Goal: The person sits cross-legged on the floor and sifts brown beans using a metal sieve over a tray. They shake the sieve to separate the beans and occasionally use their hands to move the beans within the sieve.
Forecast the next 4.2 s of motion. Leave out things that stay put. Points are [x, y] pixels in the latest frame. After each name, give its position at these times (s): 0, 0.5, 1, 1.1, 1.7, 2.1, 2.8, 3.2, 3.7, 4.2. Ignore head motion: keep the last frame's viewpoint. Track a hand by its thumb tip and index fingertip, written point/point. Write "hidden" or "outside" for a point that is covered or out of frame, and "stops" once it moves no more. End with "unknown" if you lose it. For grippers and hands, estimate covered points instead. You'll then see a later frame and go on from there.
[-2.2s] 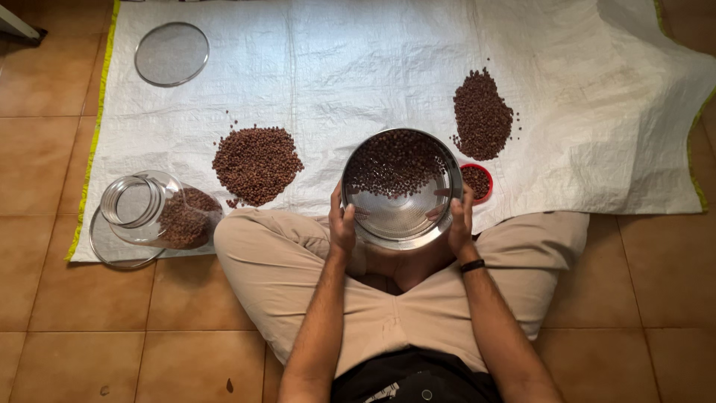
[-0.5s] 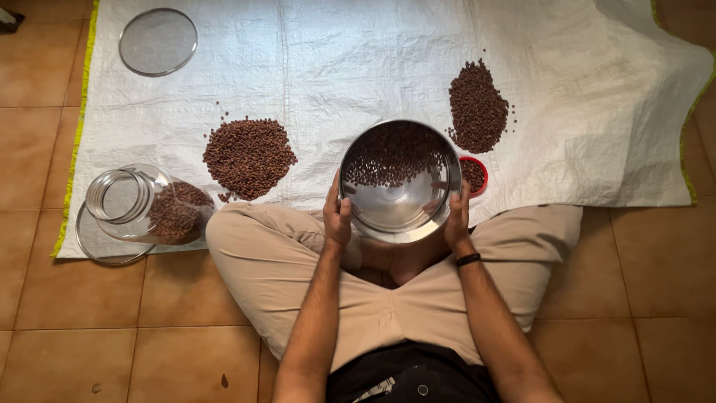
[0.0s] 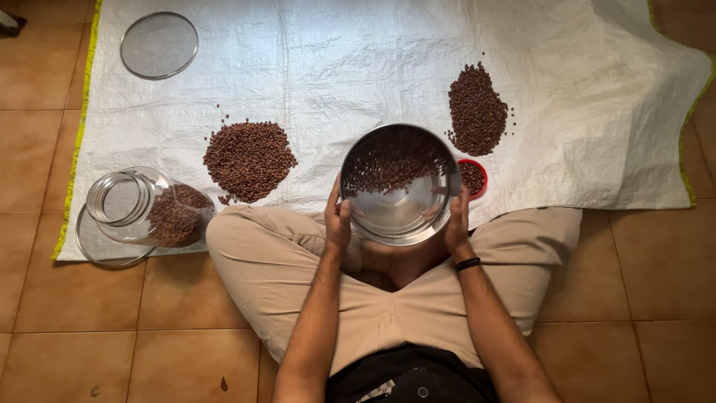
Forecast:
round metal mesh sieve: [399, 185] [396, 184] [393, 186] [399, 183] [425, 188] [389, 185] [409, 183] [380, 189] [396, 185] [411, 184]
left hand: [347, 198]/[341, 174] [343, 196]/[339, 174] [342, 192]/[338, 176] [343, 200]/[338, 174] [371, 207]/[361, 184] [335, 193]/[333, 178] [345, 197]/[350, 184] [327, 192]/[330, 187] [331, 194]/[341, 183] [339, 195]/[352, 184]
right hand: [455, 199]/[448, 183] [453, 201]/[447, 183] [447, 196]/[442, 182] [455, 201]/[450, 182] [474, 192]/[470, 180] [432, 200]/[441, 184] [457, 194]/[459, 180] [417, 212]/[434, 189] [436, 200]/[446, 185] [462, 197]/[468, 182]

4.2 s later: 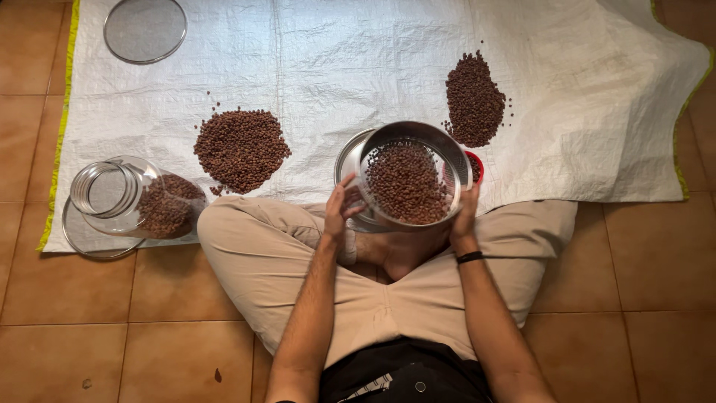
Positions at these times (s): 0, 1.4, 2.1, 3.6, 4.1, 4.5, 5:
round metal mesh sieve: [413, 176] [380, 179] [408, 172] [393, 167] [394, 168] [393, 172] [394, 179]
left hand: [339, 187]/[352, 175] [325, 186]/[332, 177] [343, 189]/[348, 176] [354, 202]/[334, 171] [353, 201]/[341, 175] [352, 207]/[339, 176] [349, 210]/[339, 178]
right hand: [465, 190]/[471, 175] [418, 205]/[436, 181] [454, 191]/[462, 174] [424, 193]/[424, 188] [423, 196]/[427, 186] [422, 199]/[430, 189] [423, 199]/[425, 197]

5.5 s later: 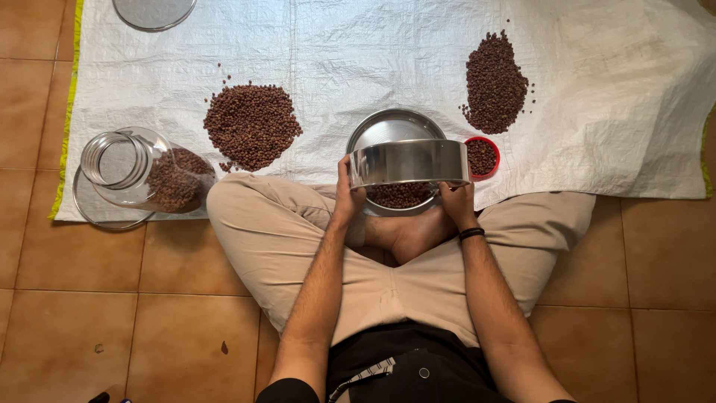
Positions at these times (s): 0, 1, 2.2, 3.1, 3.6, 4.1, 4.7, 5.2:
round metal mesh sieve: [408, 163] [417, 179] [412, 180] [398, 195] [409, 194] [420, 179] [421, 173] [412, 174]
left hand: [359, 187]/[352, 155] [377, 181]/[359, 148] [367, 176]/[348, 149] [348, 173]/[339, 159] [363, 169]/[350, 155] [342, 173]/[348, 141] [348, 165]/[345, 137] [352, 172]/[349, 147]
right hand: [440, 180]/[438, 179] [450, 178]/[458, 159] [449, 177]/[457, 158] [516, 169]/[523, 156] [471, 181]/[455, 168] [474, 189]/[484, 153] [474, 189]/[483, 157] [486, 174]/[496, 140]

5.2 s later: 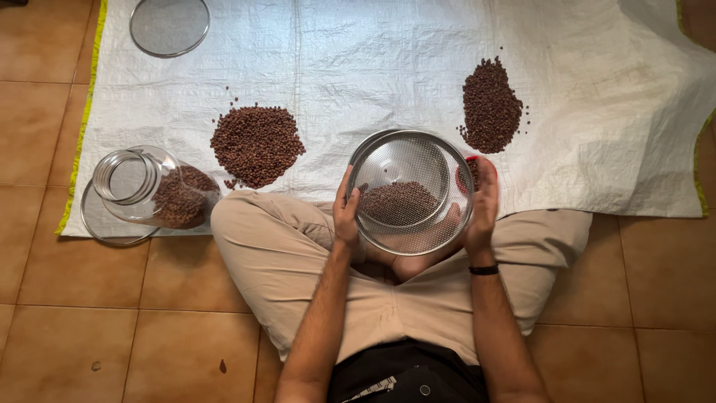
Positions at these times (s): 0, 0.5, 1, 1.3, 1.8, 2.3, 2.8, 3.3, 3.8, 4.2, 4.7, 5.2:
round metal mesh sieve: [411, 193] [405, 190] [410, 182] [413, 180] [415, 199] [415, 203] [381, 184] [404, 188] [418, 198] [430, 205] stops
left hand: [354, 191]/[351, 168] [349, 190]/[345, 165] [327, 188]/[352, 166] [359, 193]/[350, 173] [358, 198]/[353, 180] [360, 206]/[354, 178] [327, 196]/[322, 180] [324, 194]/[331, 175] [315, 206]/[327, 179] [320, 218]/[330, 188] stops
right hand: [481, 191]/[489, 159] [472, 190]/[466, 165] [412, 247]/[394, 237] [406, 251]/[394, 240] [382, 192]/[375, 165] [379, 197]/[370, 172] [467, 192]/[478, 165] [461, 199]/[463, 181] [492, 217]/[490, 193] [509, 226]/[504, 202] [514, 229]/[512, 200] [512, 228]/[504, 201]

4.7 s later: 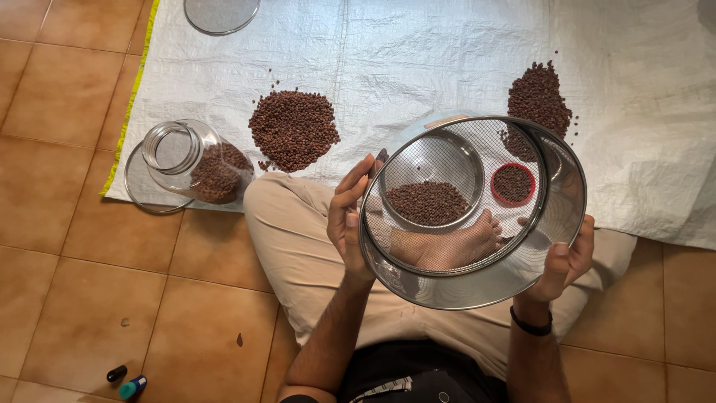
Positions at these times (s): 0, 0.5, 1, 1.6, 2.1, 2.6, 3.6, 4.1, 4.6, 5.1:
round metal mesh sieve: [472, 212] [480, 204] [492, 196] [491, 182] [507, 161] [476, 190] [391, 175] [377, 178] [375, 190] [374, 192]
round steel tray: [430, 180] [430, 180] [430, 180] [430, 180] [430, 180] [430, 180] [430, 180] [433, 181] [447, 177] [489, 165]
left hand: [353, 211]/[367, 183] [351, 211]/[365, 181] [347, 209]/[365, 180] [351, 206]/[364, 173] [350, 189]/[368, 185] [374, 224]/[368, 164] [328, 173]/[326, 158] [324, 170]/[320, 155] stops
right hand: [558, 244]/[558, 213] [556, 243]/[549, 213] [551, 244]/[542, 216] [537, 232]/[541, 209] [524, 210]/[556, 188] [529, 217]/[538, 203] [493, 186]/[496, 179] [477, 194]/[489, 187] [494, 188]/[503, 171] [526, 189]/[540, 176]

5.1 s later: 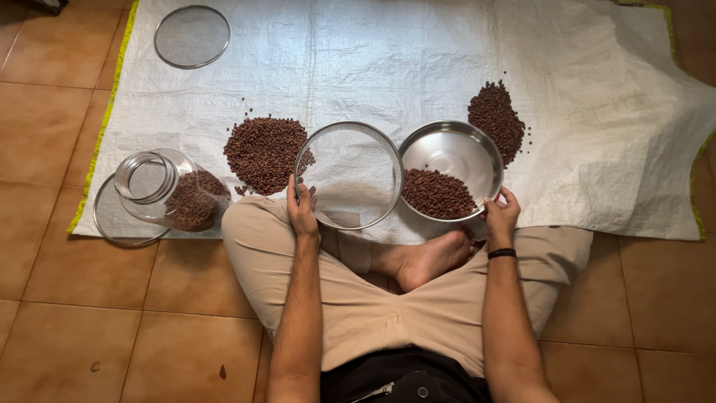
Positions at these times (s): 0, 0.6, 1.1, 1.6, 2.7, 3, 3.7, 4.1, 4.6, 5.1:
round metal mesh sieve: [348, 176] [379, 190] [362, 191] [352, 182] [352, 182] [352, 182] [352, 182] hidden hidden hidden
round steel tray: [449, 171] [479, 160] [431, 173] [410, 182] [406, 199] [397, 195] [386, 181] [383, 182] [388, 187] [393, 183]
left hand: [300, 184]/[296, 173] [342, 177]/[337, 172] [355, 187]/[354, 180] [367, 195]/[373, 189] [359, 206]/[350, 193] [352, 208]/[343, 192] [339, 199]/[334, 181] [338, 189]/[333, 179] [338, 182]/[339, 176] [342, 183]/[343, 177]
right hand: [486, 198]/[496, 185] [515, 202]/[530, 190] [467, 217]/[474, 204] [434, 229]/[435, 218] [474, 202]/[462, 198] [461, 205]/[456, 200] [437, 205]/[443, 192] [426, 216]/[439, 197] [431, 217]/[440, 205] [439, 211]/[446, 198]

